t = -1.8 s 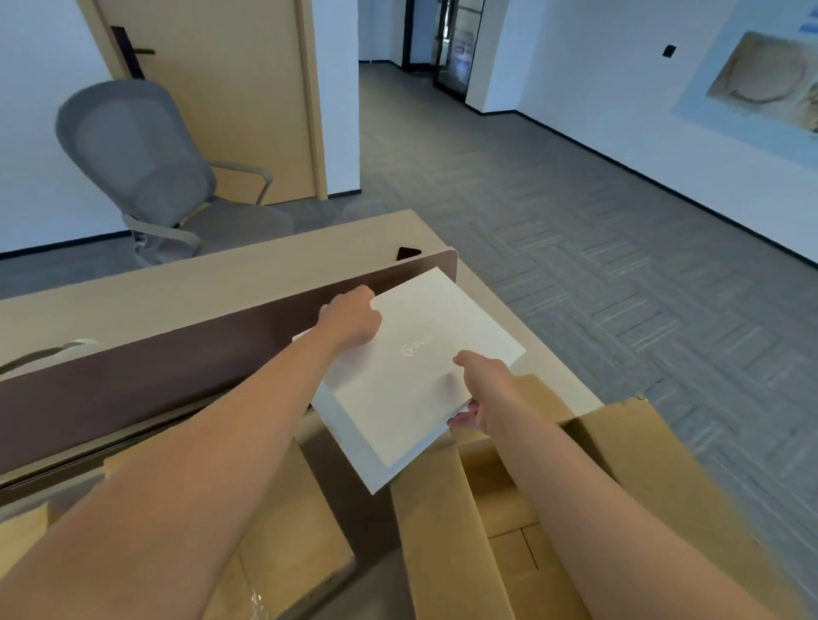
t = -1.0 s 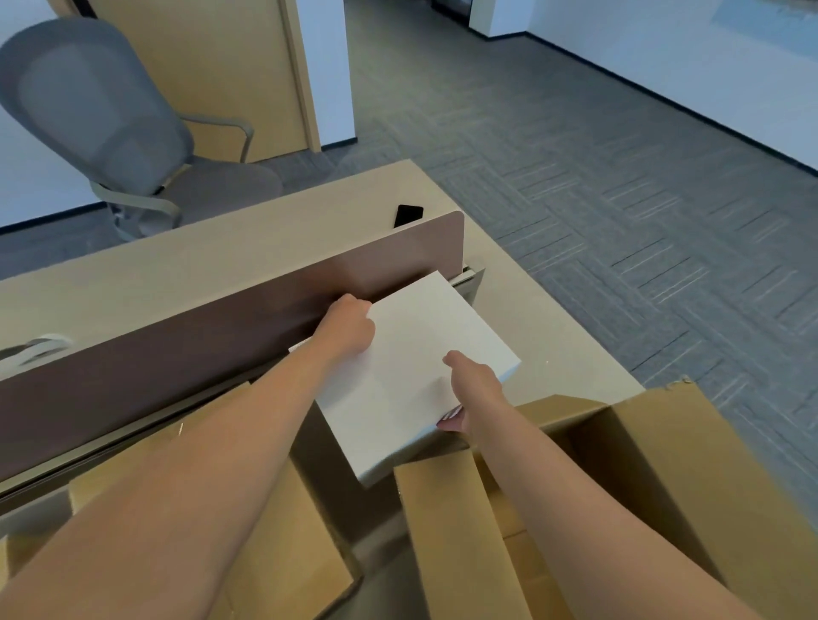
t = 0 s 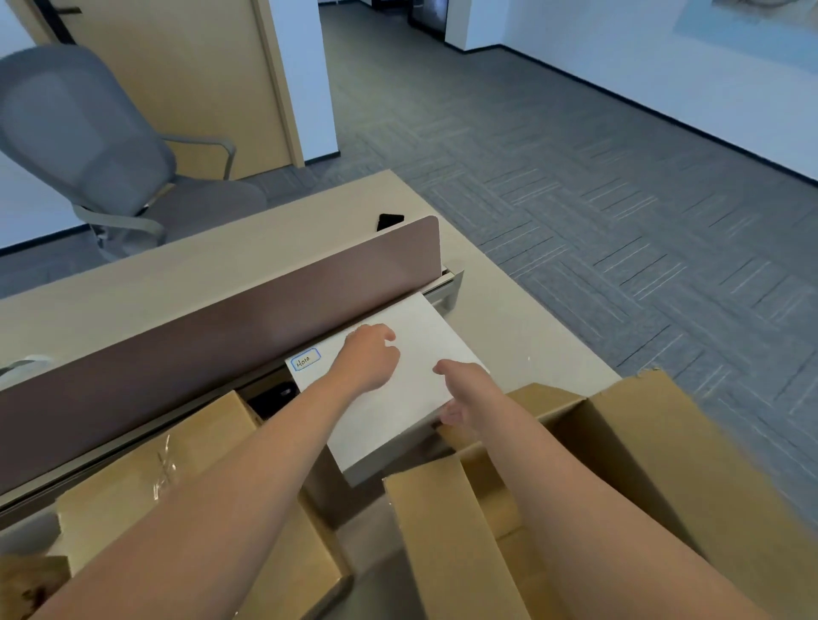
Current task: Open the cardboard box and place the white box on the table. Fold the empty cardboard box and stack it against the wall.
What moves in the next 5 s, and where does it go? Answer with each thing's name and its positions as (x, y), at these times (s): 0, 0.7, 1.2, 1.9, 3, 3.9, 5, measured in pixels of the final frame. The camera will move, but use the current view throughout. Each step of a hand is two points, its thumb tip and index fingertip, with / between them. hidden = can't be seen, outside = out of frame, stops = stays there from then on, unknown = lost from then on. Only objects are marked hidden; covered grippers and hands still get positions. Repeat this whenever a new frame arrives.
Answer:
empty brown cardboard box: (582, 511) (582, 511) (582, 511) (550, 548) (541, 576) (500, 553) (508, 559)
left hand: (388, 346)/(392, 334) (593, 474)/(591, 472) outside outside outside outside (565, 563)/(570, 573)
right hand: (436, 371)/(448, 375) (670, 473)/(656, 480) (811, 556)/(792, 546) outside outside (659, 484)/(679, 504) (606, 400)/(591, 397)

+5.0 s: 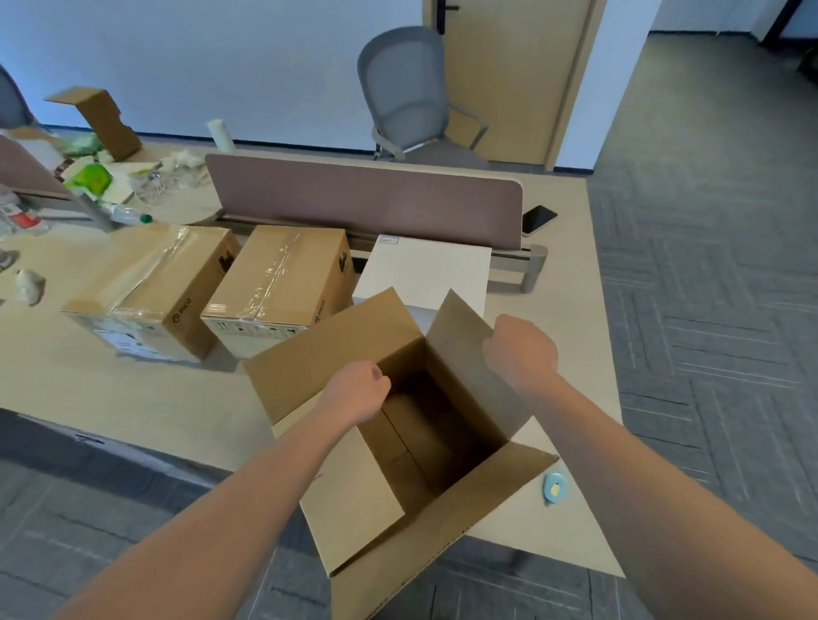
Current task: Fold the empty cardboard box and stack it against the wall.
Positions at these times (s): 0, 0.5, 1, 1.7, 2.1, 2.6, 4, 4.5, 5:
empty brown cardboard box: (403, 441) (385, 450) (375, 447) (322, 446) (313, 447) (307, 439) (361, 435) (389, 424) (393, 404)
left hand: (382, 373)/(383, 385) (304, 425)/(298, 429) (298, 370)/(295, 377) (300, 352)/(307, 350) (299, 352)/(310, 342) (294, 356)/(301, 357) (348, 468)/(378, 403) (387, 436)/(381, 369) (372, 411)/(401, 354)
right hand: (501, 337)/(499, 337) (361, 440)/(405, 459) (363, 450)/(407, 431) (392, 489)/(447, 494) (376, 482)/(417, 487) (352, 461)/(387, 455) (401, 470)/(418, 454) (439, 422)/(451, 403) (414, 382)/(428, 357)

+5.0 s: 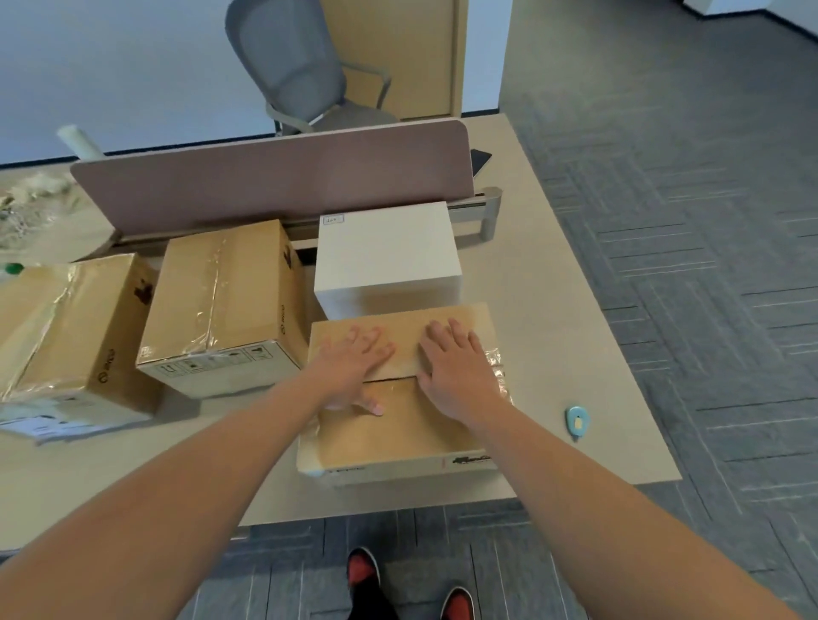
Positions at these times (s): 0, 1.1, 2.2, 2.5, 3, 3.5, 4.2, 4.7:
empty brown cardboard box: (403, 394) (400, 386) (393, 395) (418, 373) (689, 405) outside outside outside
left hand: (383, 409)/(393, 338) (390, 359)/(374, 322) (347, 375)/(327, 336) (372, 342)/(363, 295) (633, 343)/(632, 295) outside outside outside
right hand: (420, 363)/(424, 333) (395, 374)/(415, 331) (430, 370)/(471, 349) (471, 356)/(533, 344) (800, 447)/outside outside outside outside

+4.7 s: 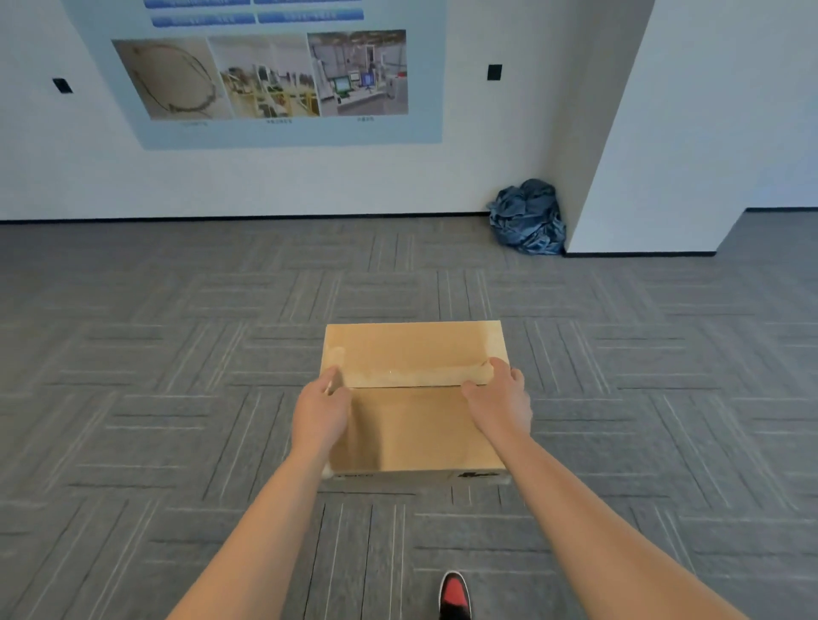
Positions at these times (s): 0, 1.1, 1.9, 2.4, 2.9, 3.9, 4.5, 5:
empty brown cardboard box: (414, 399) (342, 120) (331, 88) (338, 82) (351, 101) (364, 184) (364, 189) (359, 159)
left hand: (339, 386)/(333, 362) (325, 161)/(326, 159) (318, 123)/(317, 123) (328, 116)/(330, 117) (339, 133)/(340, 133) (357, 204)/(355, 203) (357, 208)/(355, 206) (359, 177)/(359, 179)
right hand: (469, 383)/(485, 365) (388, 171)/(403, 168) (363, 130)/(373, 127) (368, 122)/(376, 120) (373, 135)/(379, 133) (376, 207)/(384, 203) (377, 209)/(384, 205) (370, 179)/(375, 178)

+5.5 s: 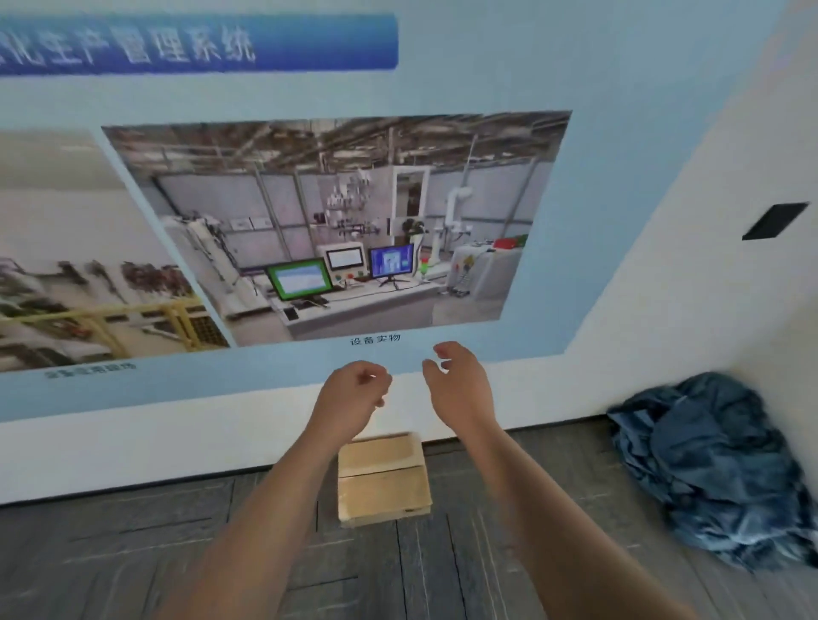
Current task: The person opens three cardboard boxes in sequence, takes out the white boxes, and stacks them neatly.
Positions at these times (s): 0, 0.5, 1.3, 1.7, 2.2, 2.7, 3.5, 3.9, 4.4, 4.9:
left hand: (387, 375)/(390, 378) (554, 526)/(556, 552) unknown
right hand: (430, 357)/(435, 343) (643, 589)/(658, 560) unknown

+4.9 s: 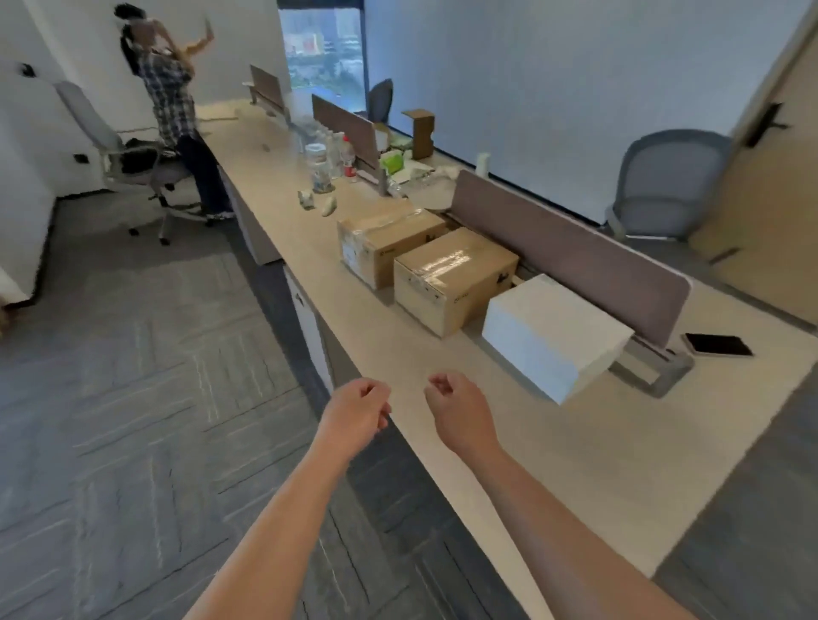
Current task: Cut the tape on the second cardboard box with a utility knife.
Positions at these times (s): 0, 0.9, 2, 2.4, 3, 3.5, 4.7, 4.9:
taped brown cardboard box: (454, 277) (454, 277) (454, 277) (454, 277) (454, 277) (454, 278) (403, 306) (402, 305)
small blue utility knife: hidden (548, 539) (441, 311) (414, 260) (457, 248) (463, 265) (407, 300) (407, 292)
left hand: (384, 385)/(393, 399) (539, 477)/(540, 487) (396, 292)/(400, 303) (370, 246)/(373, 256) (408, 223)/(408, 228) (429, 236)/(433, 240) (375, 266)/(381, 265) (380, 257)/(387, 258)
right hand: (429, 383)/(427, 379) (558, 544)/(553, 523) (441, 313)/(436, 320) (413, 261)/(411, 264) (456, 248)/(453, 255) (462, 264)/(459, 271) (409, 302)/(406, 308) (409, 292)/(404, 300)

